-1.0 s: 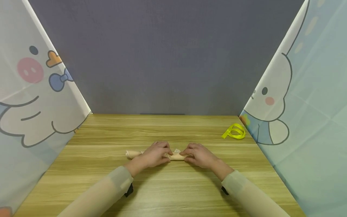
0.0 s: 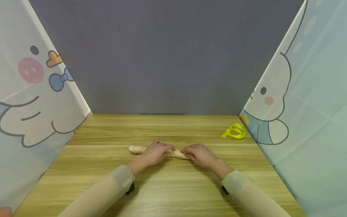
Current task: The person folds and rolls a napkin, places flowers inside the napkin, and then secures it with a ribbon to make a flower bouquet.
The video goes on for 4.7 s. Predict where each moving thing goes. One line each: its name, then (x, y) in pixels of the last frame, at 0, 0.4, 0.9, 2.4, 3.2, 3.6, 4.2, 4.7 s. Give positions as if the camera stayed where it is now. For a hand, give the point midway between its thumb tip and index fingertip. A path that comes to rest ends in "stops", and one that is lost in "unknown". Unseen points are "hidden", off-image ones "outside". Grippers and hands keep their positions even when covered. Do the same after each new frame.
right hand: (183, 157) (182, 157) (183, 158) (178, 167) (178, 167) (192, 152) (239, 133) (245, 138)

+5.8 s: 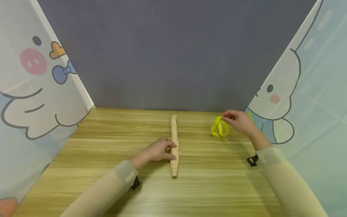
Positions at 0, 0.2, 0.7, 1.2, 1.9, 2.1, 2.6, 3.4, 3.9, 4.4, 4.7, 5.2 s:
yellow ribbon: (220, 128) (209, 124) (199, 125) (189, 125) (186, 124) (185, 125) (184, 125) (182, 119) (182, 120) (181, 118) stops
left hand: (176, 156) (176, 156) (176, 150) (186, 126) (178, 126) (176, 126) (171, 126) (165, 122) (163, 120) (162, 120) (162, 117) (162, 117)
right hand: (223, 119) (216, 117) (204, 117) (193, 119) (193, 127) (191, 128) (190, 128) (198, 119) (198, 121) (197, 118) stops

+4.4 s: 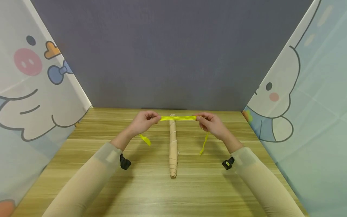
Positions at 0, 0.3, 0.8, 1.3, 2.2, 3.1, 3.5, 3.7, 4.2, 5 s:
yellow ribbon: (178, 118) (178, 118) (177, 117) (174, 114) (174, 113) (176, 118) (176, 119) (176, 120) (176, 123) (176, 124)
left hand: (159, 120) (160, 117) (160, 116) (158, 114) (163, 114) (159, 118) (156, 120) (155, 120) (153, 124) (160, 129)
right hand: (196, 118) (197, 117) (195, 117) (190, 114) (183, 112) (183, 119) (184, 120) (185, 120) (187, 123) (184, 129)

